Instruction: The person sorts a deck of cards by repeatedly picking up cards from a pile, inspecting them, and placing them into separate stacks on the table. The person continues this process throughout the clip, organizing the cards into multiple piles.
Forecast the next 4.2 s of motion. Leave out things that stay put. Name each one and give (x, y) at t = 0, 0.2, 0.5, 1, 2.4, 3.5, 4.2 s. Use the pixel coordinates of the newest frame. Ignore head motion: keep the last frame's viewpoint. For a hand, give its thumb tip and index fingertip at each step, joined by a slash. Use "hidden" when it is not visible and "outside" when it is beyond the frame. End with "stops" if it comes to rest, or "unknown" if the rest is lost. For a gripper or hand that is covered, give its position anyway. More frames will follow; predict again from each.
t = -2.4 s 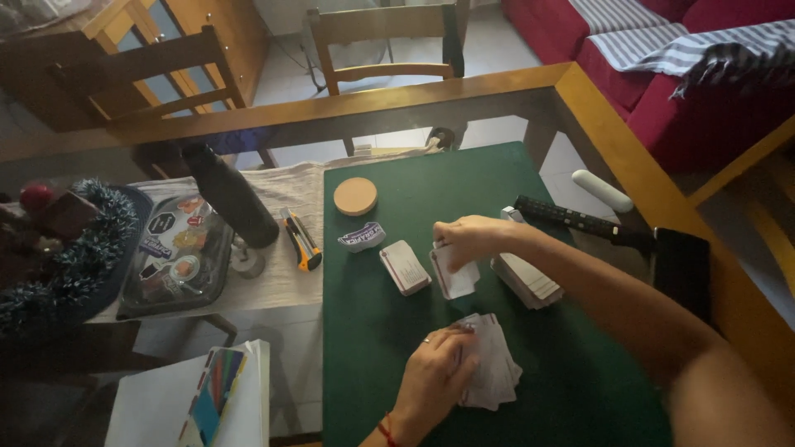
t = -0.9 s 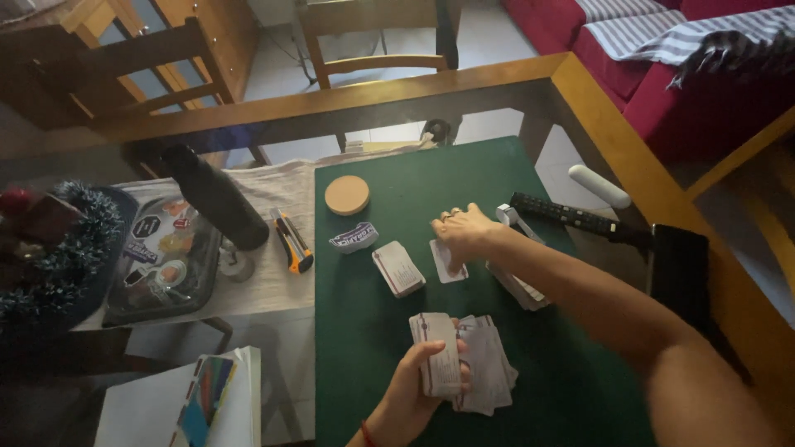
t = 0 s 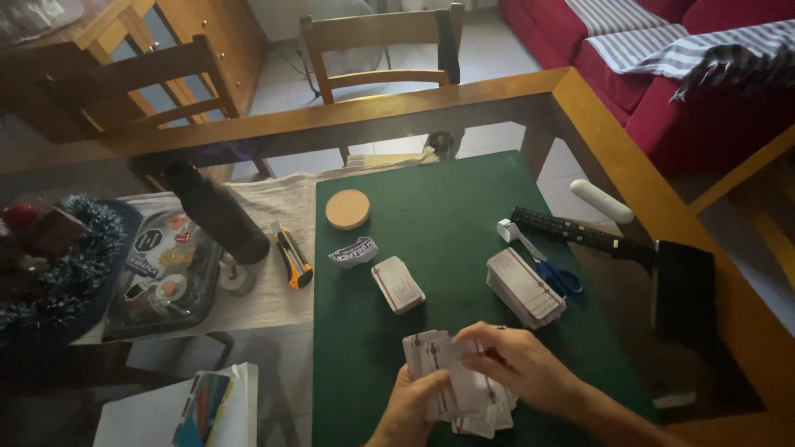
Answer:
deck of white cards: (429, 369) (423, 363) (420, 356) (404, 350) (436, 360) stops
left hand: (449, 365)/(449, 355) (442, 361)/(444, 350) (434, 348)/(436, 343) (417, 337)/(416, 336) (454, 368)/(453, 354) (434, 344)/(455, 343) (443, 348)/(461, 348)
right hand: (473, 358)/(457, 349) (467, 363)/(461, 356) (478, 361)/(471, 359) (469, 365)/(488, 363) (465, 359)/(465, 333) (460, 388)/(450, 337) (463, 392)/(451, 349)

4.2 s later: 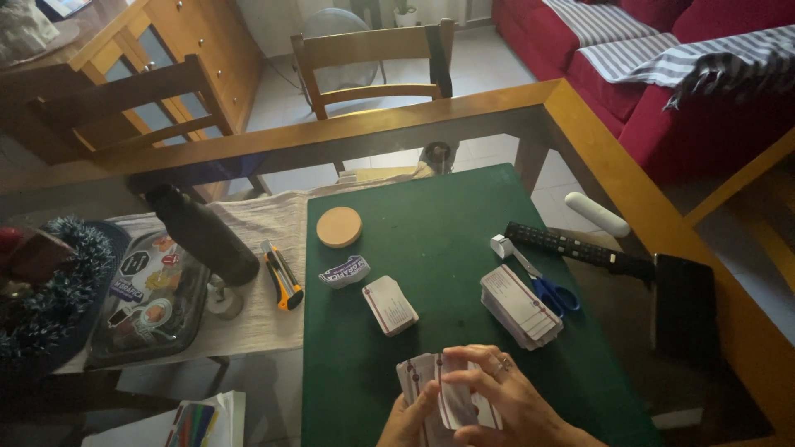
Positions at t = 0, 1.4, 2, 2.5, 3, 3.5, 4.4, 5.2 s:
deck of white cards: (429, 389) (419, 388) (400, 381) (415, 386) (428, 392) (401, 380) (426, 390) (428, 391)
left hand: (434, 376)/(454, 373) (446, 393)/(447, 383) (411, 374)/(411, 350) (439, 387)/(439, 373) (460, 397)/(457, 378) (413, 374)/(410, 353) (457, 403)/(454, 380) (453, 401)/(457, 385)
right hand: (455, 424)/(442, 376) (462, 395)/(467, 391) (472, 382)/(462, 369) (472, 375)/(464, 362) (460, 405)/(464, 398) (472, 385)/(464, 378) (455, 413)/(465, 405) (467, 388)/(459, 361)

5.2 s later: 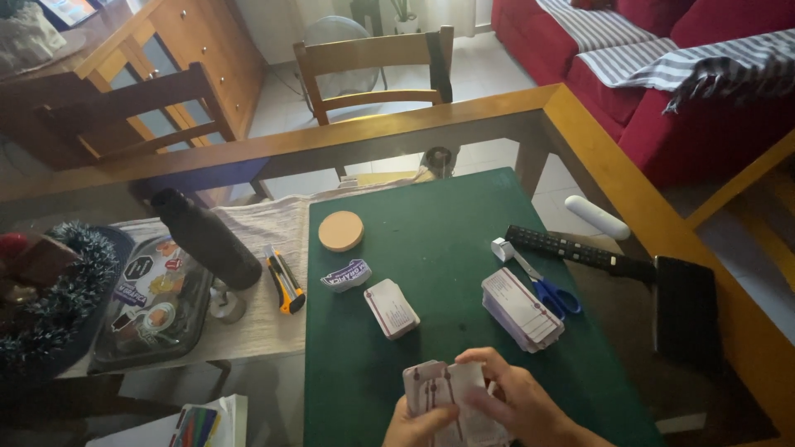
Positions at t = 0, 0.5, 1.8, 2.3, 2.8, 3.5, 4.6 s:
deck of white cards: (430, 395) (407, 384) (415, 388) (429, 395) (411, 387) (431, 395) (415, 389)
left hand: (455, 404)/(458, 388) (420, 381)/(432, 367) (440, 384)/(443, 370) (466, 400)/(467, 384) (422, 381)/(429, 365) (462, 400)/(462, 388) (440, 384)/(444, 372)
right hand: (469, 392)/(460, 364) (471, 393)/(469, 380) (469, 374)/(467, 361) (460, 407)/(463, 399) (466, 389)/(474, 385) (459, 400)/(466, 397) (471, 371)/(464, 371)

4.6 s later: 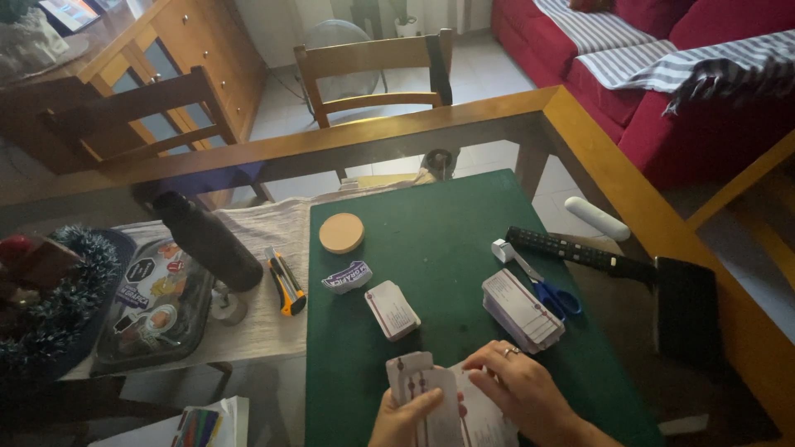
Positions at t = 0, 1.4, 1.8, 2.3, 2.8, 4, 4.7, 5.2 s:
deck of white cards: (416, 390) (412, 389) (433, 396) (399, 385) (418, 389) (410, 387) (434, 396) (409, 389)
left hand: (442, 385)/(445, 373) (424, 380)/(430, 366) (464, 400)/(467, 390) (409, 375)/(414, 352) (441, 382)/(444, 368) (427, 379)/(427, 358) (470, 404)/(472, 401) (418, 381)/(421, 359)
right hand: (472, 372)/(465, 372) (471, 394)/(468, 368) (460, 402)/(467, 397) (470, 396)/(466, 387) (471, 372)/(471, 377) (470, 390)/(472, 388) (461, 402)/(471, 405) (467, 386)/(465, 388)

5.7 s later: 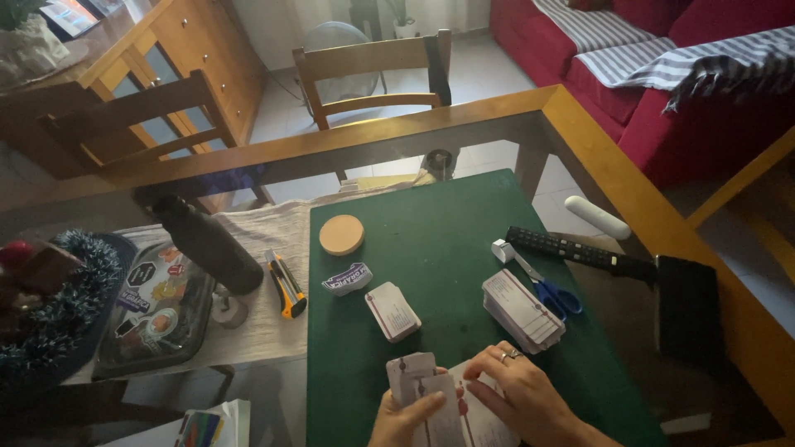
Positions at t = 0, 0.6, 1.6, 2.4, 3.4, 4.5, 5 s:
left hand: (443, 385)/(442, 372) (456, 398)/(450, 376) (433, 375)/(436, 367) (451, 398)/(449, 376) (458, 398)/(455, 383) (447, 391)/(450, 379) (458, 399)/(463, 384)

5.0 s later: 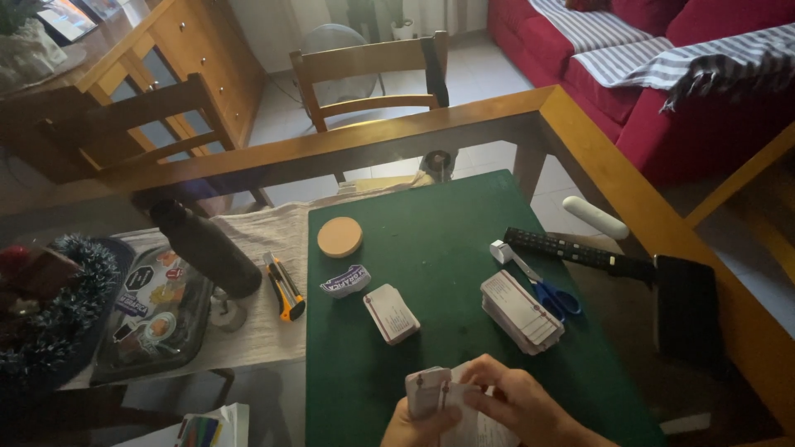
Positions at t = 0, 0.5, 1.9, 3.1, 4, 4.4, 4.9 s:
deck of white cards: (429, 397) (398, 389) (438, 404) (410, 391) (418, 395) (420, 398) (429, 396)
left hand: (458, 402)/(463, 387) (408, 369)/(420, 364) (471, 418)/(473, 402) (413, 375)/(429, 371) (428, 375)/(439, 373) (437, 388)/(441, 380) (459, 399)/(460, 384)
right hand: (467, 397)/(464, 388) (469, 390)/(452, 380) outside/(434, 382) (463, 403)/(454, 380) (473, 387)/(469, 397) (465, 400)/(463, 375) (467, 399)/(470, 401)

